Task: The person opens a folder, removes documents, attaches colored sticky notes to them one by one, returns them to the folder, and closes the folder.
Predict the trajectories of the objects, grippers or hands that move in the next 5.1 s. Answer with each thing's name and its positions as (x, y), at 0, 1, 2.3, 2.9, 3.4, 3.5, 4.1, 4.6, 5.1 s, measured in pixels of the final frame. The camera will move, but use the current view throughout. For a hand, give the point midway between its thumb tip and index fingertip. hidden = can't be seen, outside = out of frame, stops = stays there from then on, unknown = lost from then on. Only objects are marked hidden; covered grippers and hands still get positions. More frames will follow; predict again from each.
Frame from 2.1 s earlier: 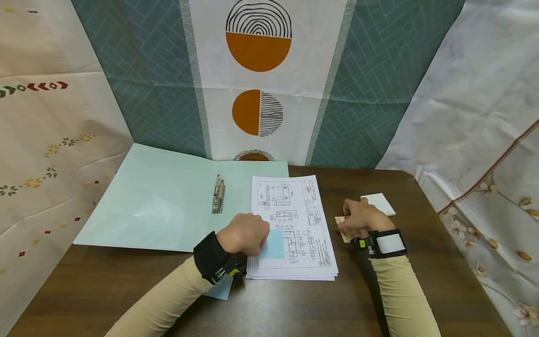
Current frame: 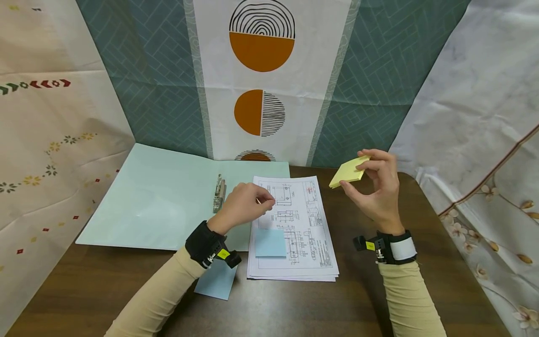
yellow sticky note pad: (349, 172) (301, 193) (281, 189) (290, 223) (296, 216) (300, 206) (300, 189) (291, 190) (291, 198)
left hand: (272, 206) (291, 204) (267, 191) (278, 217) (276, 199) (269, 187) (273, 190) (276, 197) (276, 203)
right hand: (349, 175) (303, 188) (315, 173) (296, 213) (303, 208) (308, 202) (308, 192) (304, 189) (305, 184)

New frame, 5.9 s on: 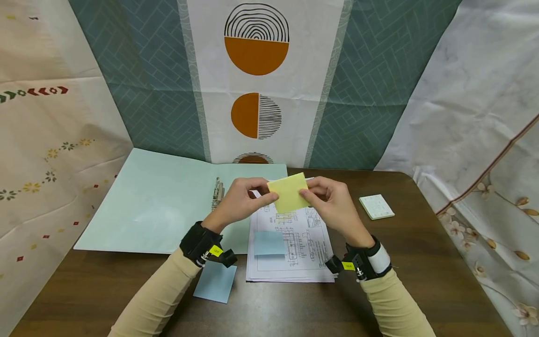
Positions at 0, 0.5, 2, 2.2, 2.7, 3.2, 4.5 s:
yellow sticky note pad: (289, 193) (288, 186) (283, 210) (285, 209) (291, 187) (282, 194) (287, 202)
left hand: (273, 197) (274, 196) (271, 209) (273, 204) (273, 193) (274, 198) (281, 220)
right hand: (298, 192) (297, 188) (289, 204) (292, 200) (300, 185) (290, 192) (281, 202)

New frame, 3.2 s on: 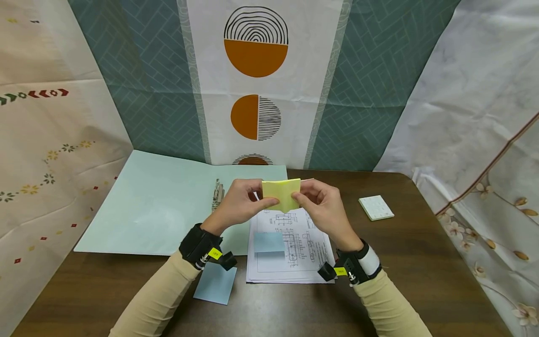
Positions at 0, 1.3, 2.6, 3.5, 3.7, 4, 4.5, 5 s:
yellow sticky note pad: (281, 195) (287, 202) (272, 188) (262, 178) (267, 182) (279, 187) (284, 189) (279, 189)
single yellow sticky note: hidden hidden (295, 188) (271, 181) (275, 185) (290, 191) (299, 197) (298, 194)
left hand: (274, 199) (280, 220) (266, 199) (259, 188) (264, 193) (277, 204) (280, 206) (273, 201)
right hand: (290, 193) (280, 203) (303, 190) (293, 188) (289, 191) (287, 194) (290, 197) (296, 194)

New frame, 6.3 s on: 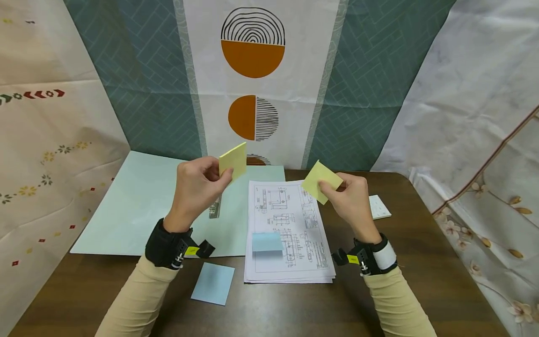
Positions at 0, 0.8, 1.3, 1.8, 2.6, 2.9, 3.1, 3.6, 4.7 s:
yellow sticky note pad: (233, 163) (205, 165) (213, 236) (232, 258) (210, 280) (210, 290) stops
single yellow sticky note: (322, 183) (324, 181) (320, 182) (320, 182) (320, 182) (320, 182) (319, 183) (318, 183) (289, 200)
blue sticky note pad: (213, 284) (213, 284) (213, 284) (213, 284) (194, 296) (195, 307) stops
left hand: (224, 171) (194, 162) (228, 220) (242, 245) (227, 265) (228, 264) (235, 251) (237, 186) (277, 186)
right hand: (319, 183) (323, 183) (319, 184) (318, 184) (319, 184) (319, 183) (318, 184) (317, 184) (290, 203)

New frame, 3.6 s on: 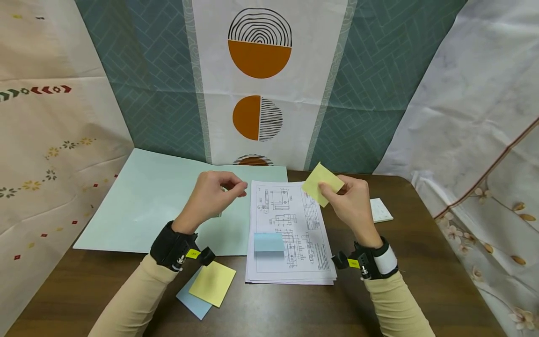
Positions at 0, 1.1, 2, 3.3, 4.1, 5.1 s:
single yellow sticky note: (322, 184) (293, 201) (297, 207) (305, 254) stops
left hand: (241, 185) (281, 187) (282, 189) (286, 245) (288, 246) (288, 260)
right hand: (321, 186) (294, 204) (306, 193) (311, 242) stops

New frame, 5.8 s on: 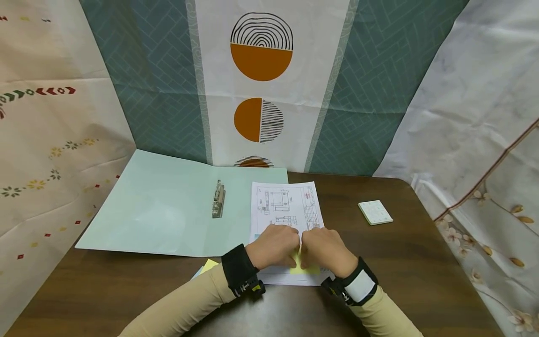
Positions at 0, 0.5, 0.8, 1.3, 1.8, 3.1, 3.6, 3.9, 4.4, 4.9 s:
left hand: (289, 262) (288, 263) (289, 262) (289, 262) (293, 265) (293, 265) (277, 199) (262, 186) (254, 195) (254, 199)
right hand: (304, 262) (315, 257) (307, 263) (312, 260) (313, 262) (307, 248) (319, 210) (325, 204) (322, 215) (321, 228)

